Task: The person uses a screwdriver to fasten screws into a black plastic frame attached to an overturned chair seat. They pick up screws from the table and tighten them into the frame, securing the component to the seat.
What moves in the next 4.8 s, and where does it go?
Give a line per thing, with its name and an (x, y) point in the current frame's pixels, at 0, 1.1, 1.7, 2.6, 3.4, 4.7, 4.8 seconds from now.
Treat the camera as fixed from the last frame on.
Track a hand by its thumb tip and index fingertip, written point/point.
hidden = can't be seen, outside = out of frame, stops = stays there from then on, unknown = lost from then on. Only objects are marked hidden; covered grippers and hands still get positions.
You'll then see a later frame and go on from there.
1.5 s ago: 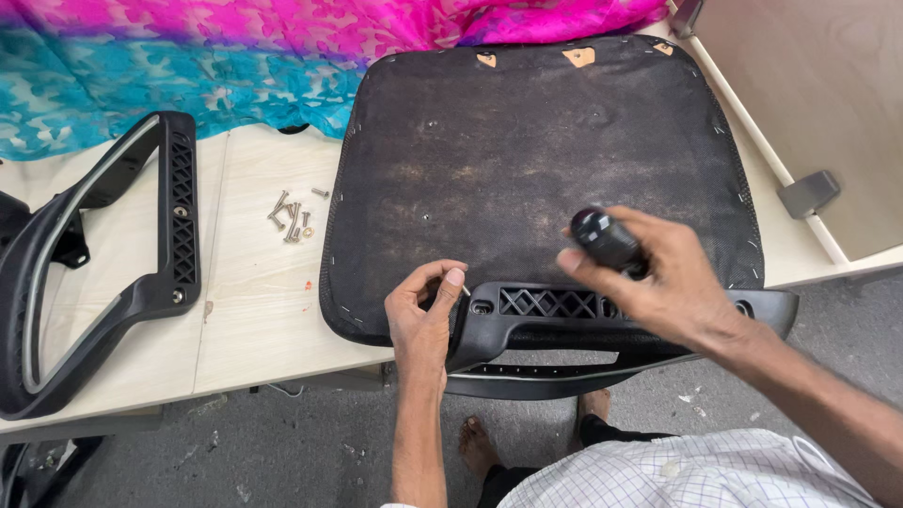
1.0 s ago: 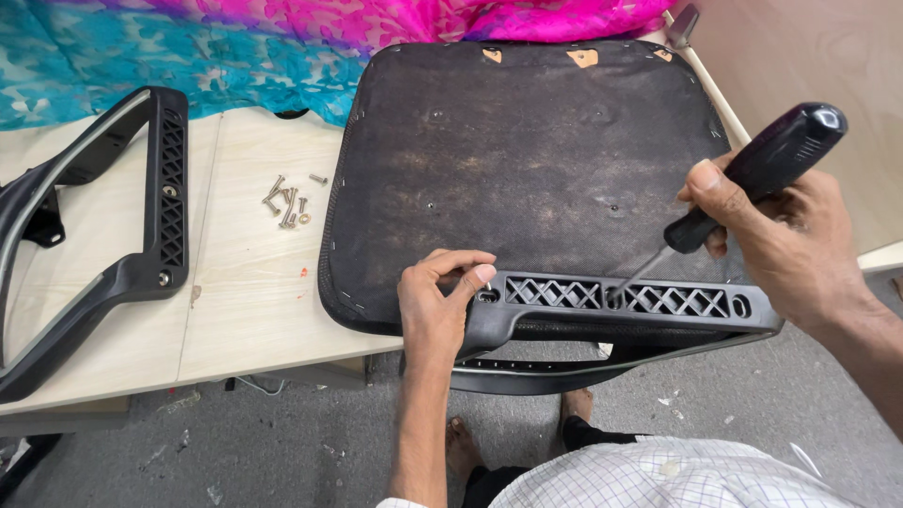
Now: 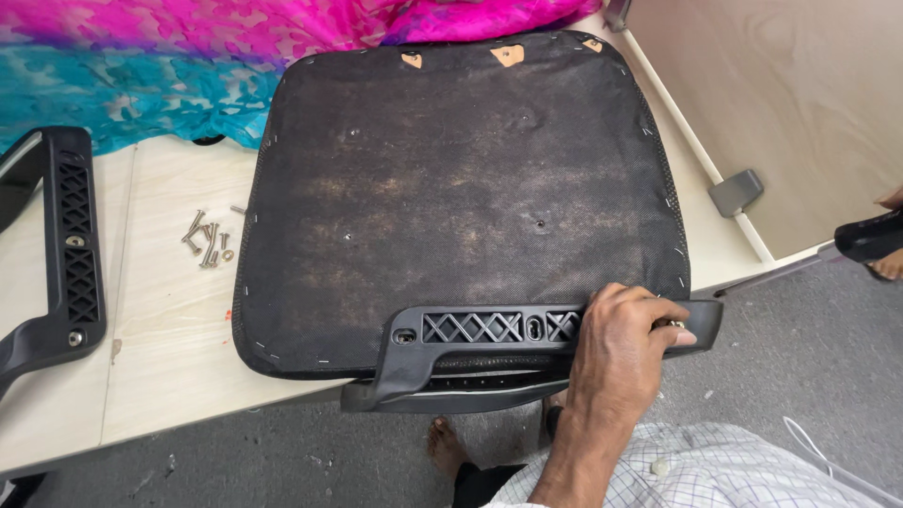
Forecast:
black-handled screwdriver: (861, 240) (829, 270) (833, 261) (834, 256) (821, 243) (817, 257) (811, 260)
black plastic armrest frame: (525, 336) (529, 330) (530, 328) (527, 327) (522, 325) stops
silver screw: (677, 325) (675, 319) (675, 318) (672, 317) (672, 317) (663, 310) (663, 310)
left hand: (691, 337)/(684, 318) (693, 331)/(685, 312) (693, 328)/(687, 311) (695, 356)/(665, 285) (679, 361)/(653, 297) (697, 328)/(667, 303) (699, 325)/(671, 300)
right hand: (873, 203)/(838, 195) (819, 280)/(849, 252) (798, 294)/(830, 243) (809, 287)/(801, 228) (812, 269)/(839, 166) (828, 294)/(818, 208) (817, 301)/(811, 200)

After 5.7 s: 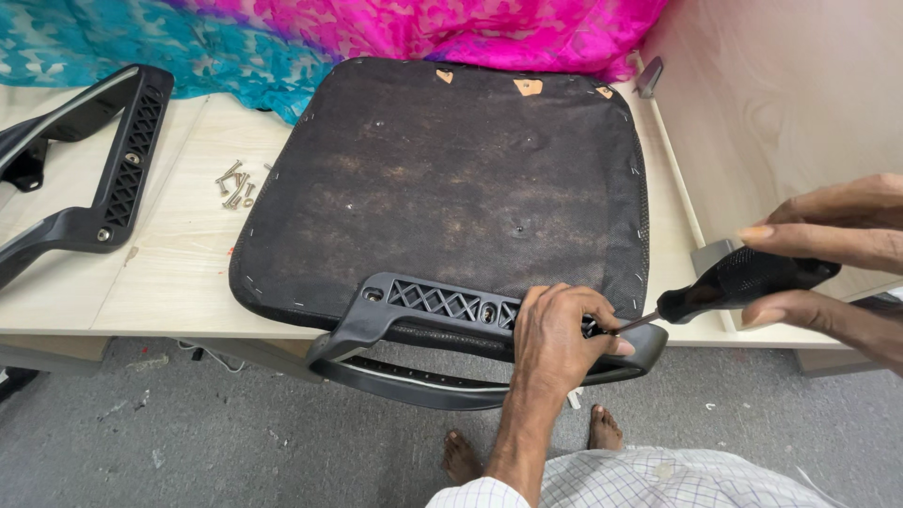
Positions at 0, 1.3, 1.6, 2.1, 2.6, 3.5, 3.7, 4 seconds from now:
black-handled screwdriver: (722, 286) (724, 263) (733, 266) (742, 267) (744, 275) (727, 272) (733, 264) (716, 278)
left hand: (628, 351)/(618, 329) (636, 341)/(618, 324) (643, 357)/(619, 322) (636, 365)/(616, 316) (624, 369)/(613, 310) (626, 374)/(619, 322) stops
right hand: (752, 315)/(738, 239) (745, 281)/(733, 197) (737, 287)/(737, 202) (749, 293)/(739, 213) (762, 298)/(738, 231) (728, 295)/(706, 215) (734, 279)/(737, 221) (737, 286)/(726, 219)

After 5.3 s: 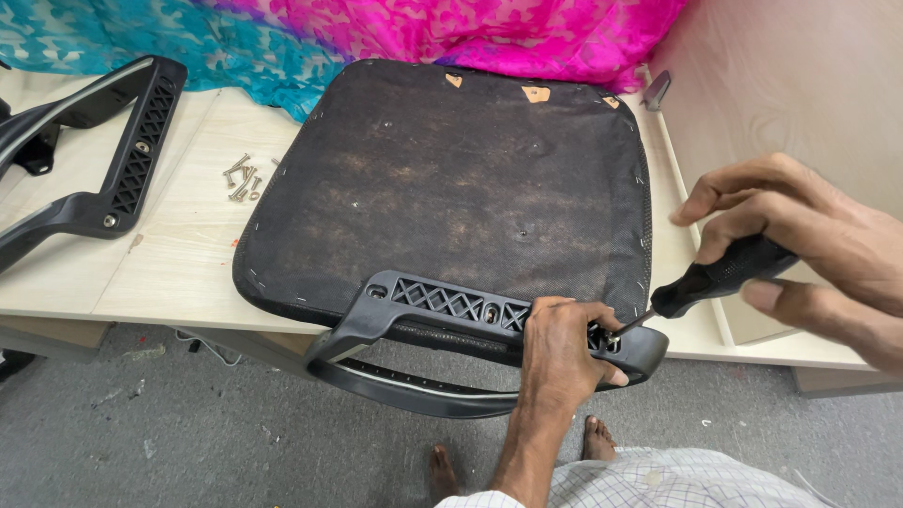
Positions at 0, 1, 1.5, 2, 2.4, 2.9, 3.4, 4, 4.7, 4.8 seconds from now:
black-handled screwdriver: (710, 279) (707, 293) (706, 313) (719, 320) (718, 313) (716, 336) (740, 288) (757, 316) (769, 320) (779, 332)
black plastic armrest frame: (483, 322) (481, 324) (480, 327) (485, 332) (478, 331) (480, 322) (491, 325) (500, 329) (508, 329) (508, 329)
left hand: (623, 380)/(617, 327) (625, 384)/(621, 329) (627, 392)/(618, 339) (633, 400)/(625, 344) (629, 392)/(624, 341) (635, 382)/(622, 330) (645, 367)/(630, 308) (649, 359)/(640, 301) (510, 267)/(462, 233) (402, 234)/(338, 214)
right hand: (732, 287)/(711, 251) (729, 296)/(694, 262) (705, 324)/(690, 286) (736, 345)/(705, 279) (723, 341)/(719, 287) (716, 367)/(699, 318) (732, 312)/(741, 266) (752, 343)/(766, 286) (757, 346)/(782, 289) (756, 353)/(785, 326)

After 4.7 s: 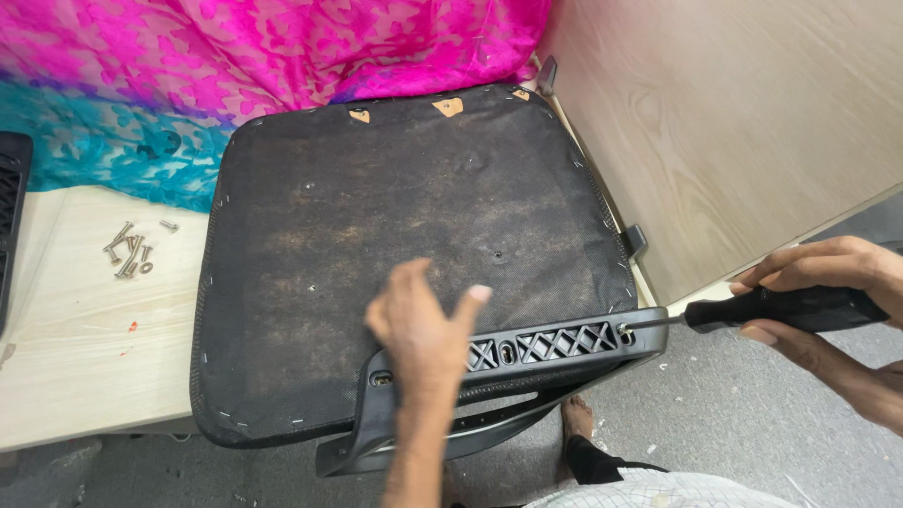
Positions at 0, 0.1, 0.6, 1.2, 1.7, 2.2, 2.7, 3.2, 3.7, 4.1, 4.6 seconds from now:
black-handled screwdriver: (755, 309) (755, 309) (750, 283) (747, 268) (730, 255) (731, 252) (715, 254) (716, 253) (715, 259) (715, 260) (707, 264)
black plastic armrest frame: (499, 363) (499, 363) (523, 358) (517, 353) (495, 366) stops
left hand: (486, 301)/(425, 274) (360, 292)/(279, 288) (255, 348)/(223, 399) (237, 352)/(226, 403) (640, 374)/(601, 296) (654, 365)/(619, 296) (641, 357)/(618, 304) (644, 355)/(619, 318) (645, 358)/(624, 318) (638, 349)/(619, 304) (639, 350)/(620, 306)
right hand: (750, 334)/(760, 278) (741, 333)/(759, 303) (754, 275)/(776, 259) (744, 262)/(765, 240) (737, 267)/(731, 204) (750, 263)/(728, 223) (738, 285)/(679, 201) (740, 271)/(708, 215) (725, 289)/(695, 225) (748, 247)/(711, 215) (732, 267)/(697, 240)

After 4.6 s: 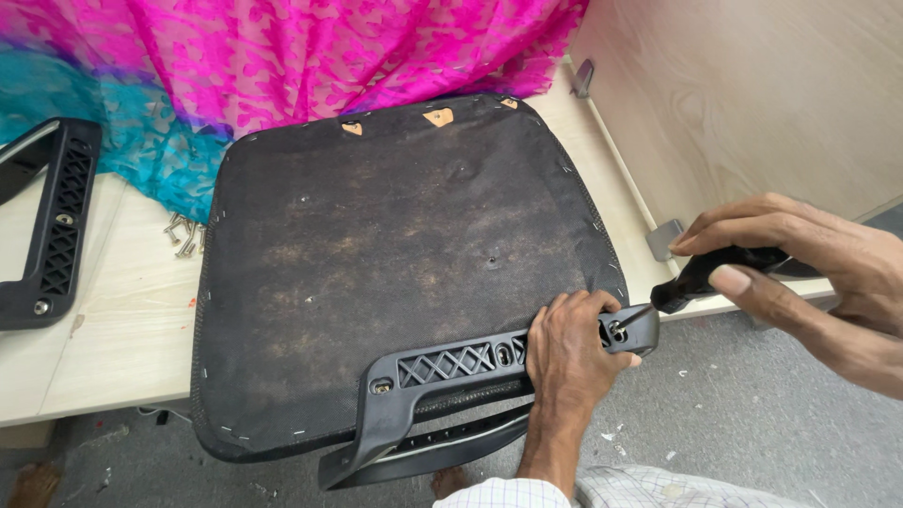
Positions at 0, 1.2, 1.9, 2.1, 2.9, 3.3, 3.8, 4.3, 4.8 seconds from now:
black-handled screwdriver: (698, 278) (714, 274) (715, 287) (730, 283) (715, 284) (731, 260) (710, 288) stops
right hand: (722, 282)/(691, 254) (777, 267)/(721, 228) (748, 291)/(721, 252) (757, 284)/(725, 239) (725, 309)/(715, 270) (709, 266)/(728, 207) (702, 310)/(704, 251) (710, 298)/(703, 259) (715, 298)/(712, 261)

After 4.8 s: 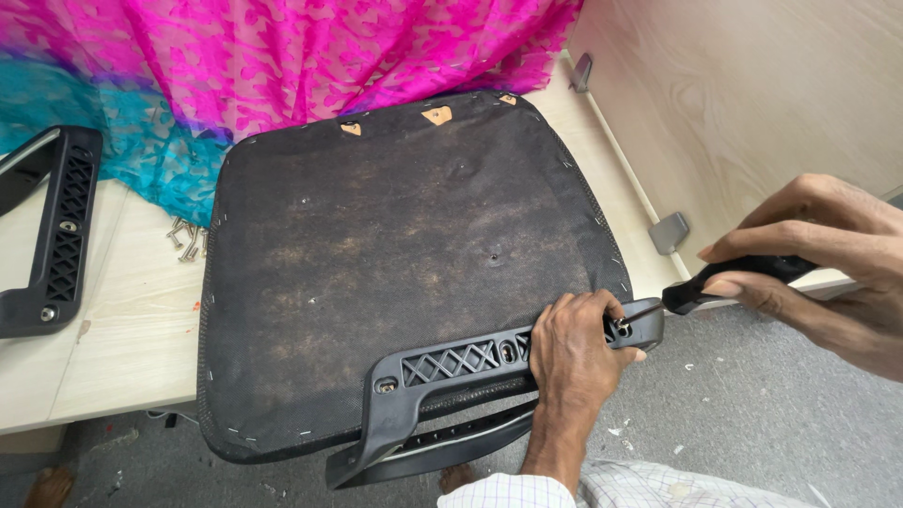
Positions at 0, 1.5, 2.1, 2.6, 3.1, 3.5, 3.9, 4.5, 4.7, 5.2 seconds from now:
black-handled screwdriver: (713, 281) (719, 274) (725, 268) (707, 248) (711, 246) (706, 250) (707, 255) (717, 262) stops
left hand: (640, 353)/(620, 319) (641, 353)/(622, 317) (642, 347)/(622, 311) (644, 347)/(624, 313) (639, 326)/(623, 319) (637, 331)/(624, 321) stops
right hand: (720, 289)/(716, 252) (735, 282)/(714, 245) (735, 276)/(720, 232) (733, 251)/(707, 197) (773, 234)/(713, 191) (763, 247)/(711, 207) (761, 250)/(718, 211) (757, 256)/(753, 223) (772, 253)/(741, 219) (764, 264)/(759, 226)

